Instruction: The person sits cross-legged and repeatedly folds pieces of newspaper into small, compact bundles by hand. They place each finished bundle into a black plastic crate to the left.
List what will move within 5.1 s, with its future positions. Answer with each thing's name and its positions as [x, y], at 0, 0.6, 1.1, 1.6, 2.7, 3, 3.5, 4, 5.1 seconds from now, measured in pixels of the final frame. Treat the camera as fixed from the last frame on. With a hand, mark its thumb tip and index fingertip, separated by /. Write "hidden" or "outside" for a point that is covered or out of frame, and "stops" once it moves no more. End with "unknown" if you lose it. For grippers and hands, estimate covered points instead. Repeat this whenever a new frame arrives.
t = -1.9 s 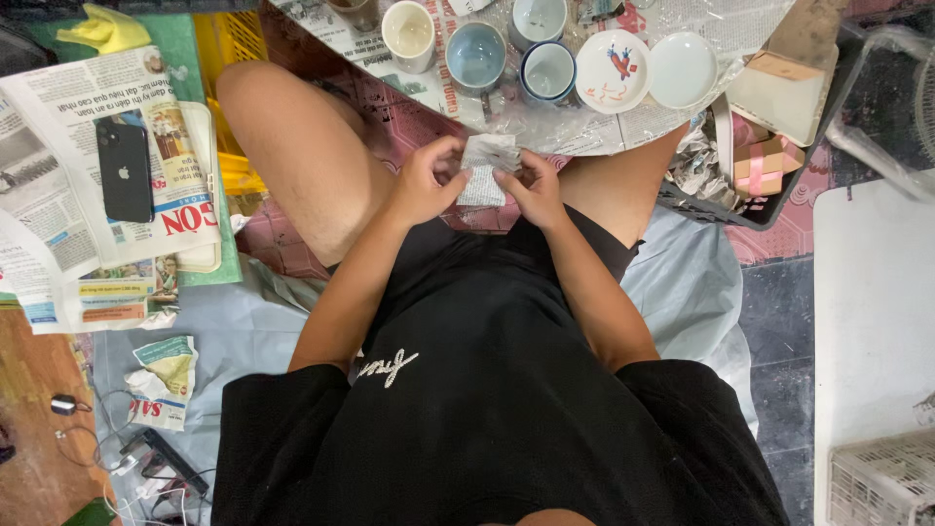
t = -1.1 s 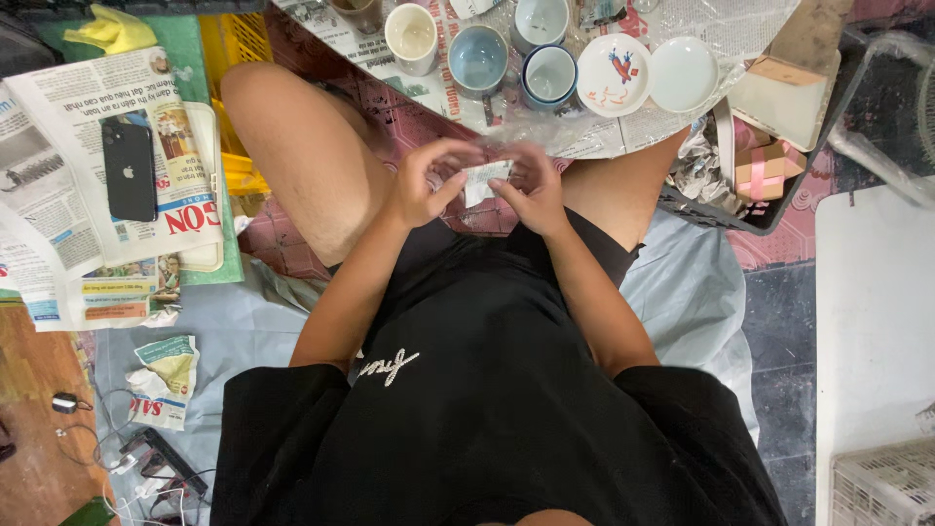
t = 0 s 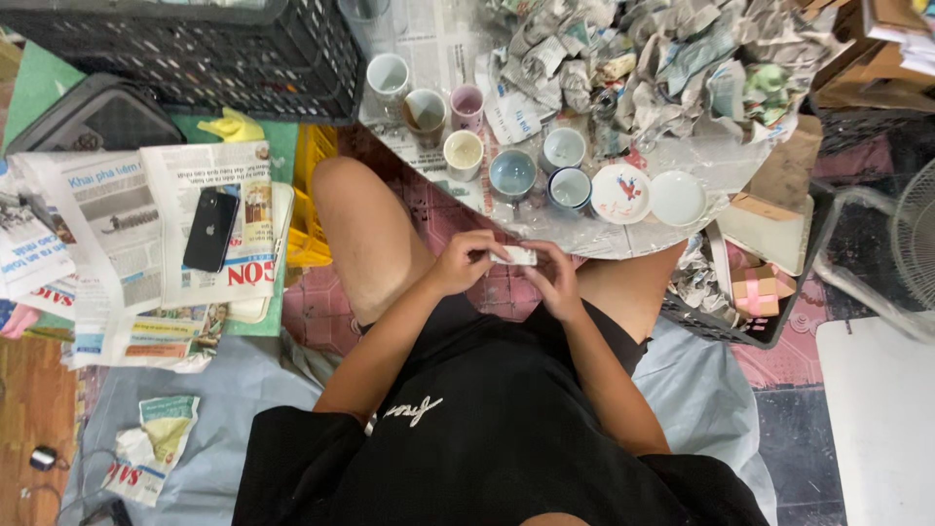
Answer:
green newspaper sheet with red lettering: [767, 88] [767, 88] [767, 88] [767, 88] [767, 88] [767, 88] [767, 88] [774, 107] [836, 96]
left hand: [495, 258]/[508, 256] [507, 256]/[512, 248] [513, 267]/[517, 259] [505, 266]/[506, 268] [508, 113]/[512, 51] [605, 205]/[640, 171] [597, 218]/[622, 193] [597, 219]/[620, 196] [581, 209]/[601, 184]
right hand: [527, 271]/[526, 249] [531, 264]/[535, 248] [532, 267]/[530, 255] [530, 273]/[526, 258] [521, 244]/[519, 217] [606, 237]/[606, 219] [731, 154]/[765, 126] [735, 131]/[809, 114] [771, 120]/[861, 108]

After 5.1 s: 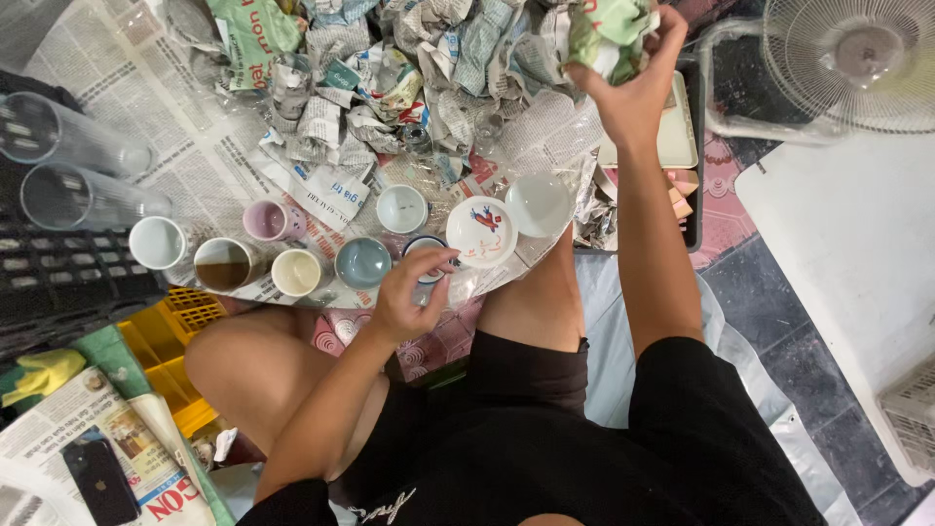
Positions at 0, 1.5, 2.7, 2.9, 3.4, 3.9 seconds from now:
green newspaper sheet with red lettering: [611, 37] [371, 366] [381, 359] [377, 363] [429, 346] [447, 331]
small tan cup with white interior: hidden hidden [420, 385] [468, 392] [618, 175] [593, 147]
left hand: [446, 280]/[446, 254] [338, 351]/[375, 309] [383, 336]/[418, 304] [369, 341]/[400, 307] [415, 329]/[439, 300] [439, 321]/[459, 294]
right hand: [572, 70]/[649, 10] [397, 402]/[387, 369] [443, 443]/[440, 416] [496, 417]/[487, 393] [610, 203]/[621, 191] [586, 183]/[591, 171]

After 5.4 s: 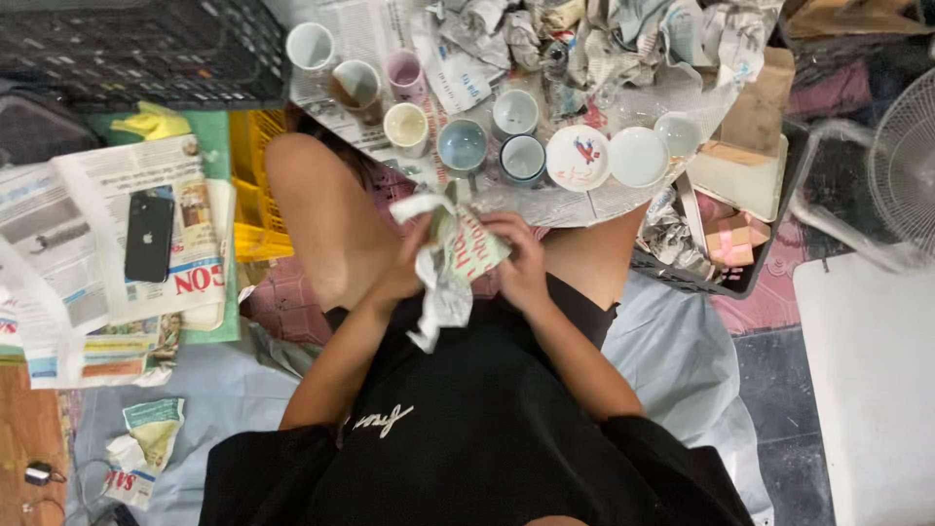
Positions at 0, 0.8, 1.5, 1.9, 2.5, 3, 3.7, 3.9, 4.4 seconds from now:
green newspaper sheet with red lettering: [453, 263] [483, 255] [471, 266] [471, 253] [477, 249] [479, 222] [493, 236] [504, 235] [510, 239]
left hand: [451, 252]/[452, 205] [435, 228]/[435, 215] [427, 214]/[426, 214] [417, 208]/[423, 213] [445, 246]/[443, 218] [439, 222]/[430, 203] [453, 260]/[458, 224] [453, 242]/[456, 238] [450, 266]/[455, 252]
right hand: [488, 242]/[484, 219] [542, 214]/[540, 203] [519, 225]/[513, 206] [522, 195]/[519, 188] [536, 173]/[538, 164] [532, 214]/[537, 187] [554, 206]/[564, 194] [565, 212]/[577, 202] [562, 210]/[581, 206]

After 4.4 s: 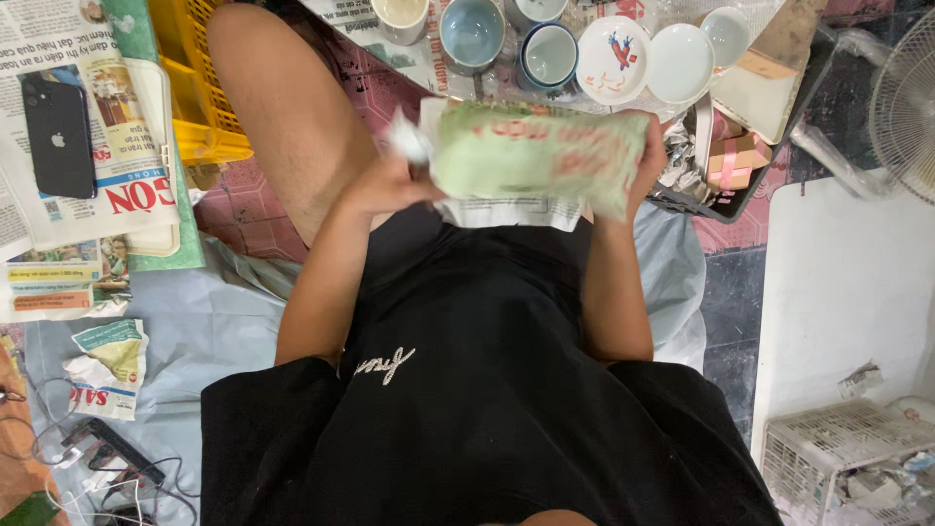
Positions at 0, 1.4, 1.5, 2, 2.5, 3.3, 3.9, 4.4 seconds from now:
green newspaper sheet with red lettering: [526, 161] [495, 184] [496, 186] [506, 202] [509, 200] [521, 173] [478, 170] [484, 171]
left hand: [452, 190]/[457, 174] [417, 138]/[434, 143] [404, 137]/[435, 138] [461, 148]/[453, 111] [484, 150]/[477, 142] [497, 159]/[488, 140] [446, 141]/[442, 130] [428, 151]/[444, 160]
right hand: [591, 128]/[615, 125] [606, 152]/[578, 148] [584, 156]/[579, 140] [564, 154]/[606, 106] [580, 134]/[576, 136] [575, 141]/[614, 100] [524, 163]/[519, 129] [547, 157]/[532, 159]

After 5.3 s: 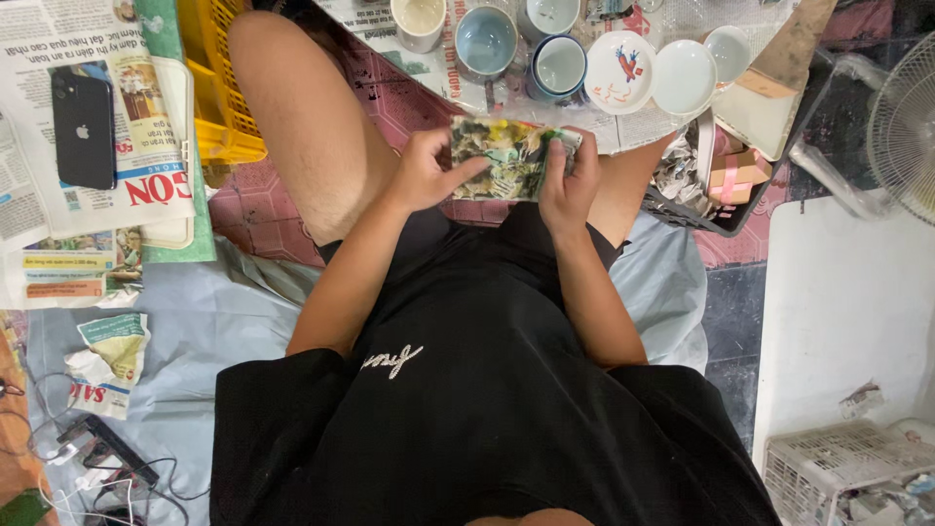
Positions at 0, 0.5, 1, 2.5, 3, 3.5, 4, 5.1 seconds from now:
green newspaper sheet with red lettering: [505, 161] [519, 159] [530, 157] [489, 152] [497, 149] [484, 178] [408, 189] [390, 207]
left hand: [479, 159]/[479, 149] [481, 155]/[482, 153] [486, 158]/[478, 161] [454, 143]/[464, 146] [472, 148]/[475, 130] [458, 171]/[462, 159] [373, 198]/[381, 196] [352, 224]/[368, 214]
right hand: [556, 141]/[557, 133] [573, 139]/[575, 133] [585, 135]/[586, 129] [515, 161]/[522, 145] [513, 144]/[519, 122] [504, 172]/[500, 152] [434, 185]/[427, 166] [418, 221]/[398, 184]

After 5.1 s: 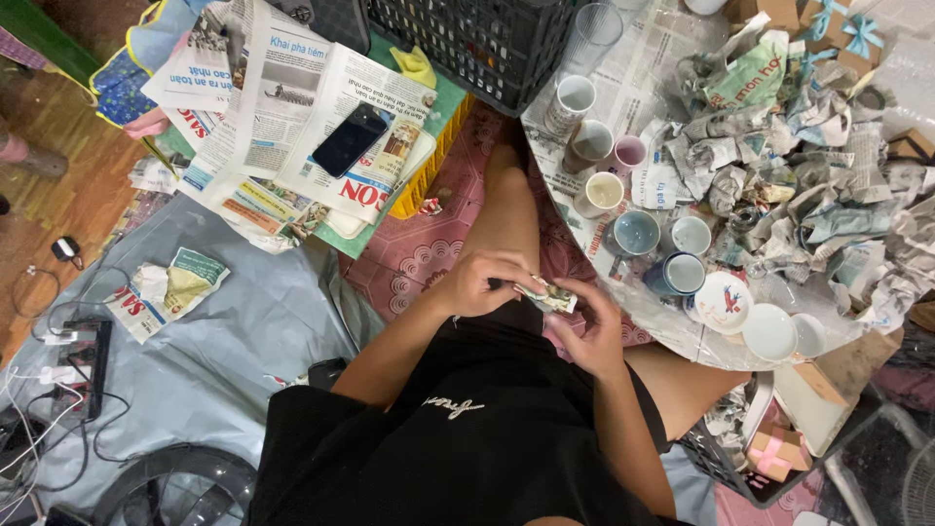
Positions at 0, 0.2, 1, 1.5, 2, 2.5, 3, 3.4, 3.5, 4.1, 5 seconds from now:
green newspaper sheet with red lettering: [548, 295] [545, 295] [550, 291] [555, 295] [556, 296] [574, 236] outside hidden hidden hidden hidden
left hand: [516, 290]/[541, 290] [520, 286]/[548, 287] [536, 285]/[548, 277] [541, 288]/[551, 282] [541, 288]/[552, 282] [547, 227]/[561, 215] outside outside outside [706, 206]/[717, 197] [749, 147]/[763, 117]
right hand: [553, 316]/[559, 284] [560, 298]/[557, 283] [563, 300]/[562, 283] [562, 302]/[562, 286] [562, 304]/[563, 288] [581, 302]/[617, 260] [603, 291]/[623, 256] [604, 278]/[616, 248] [603, 280]/[613, 248] [677, 264]/[688, 246] [658, 264]/[688, 238]

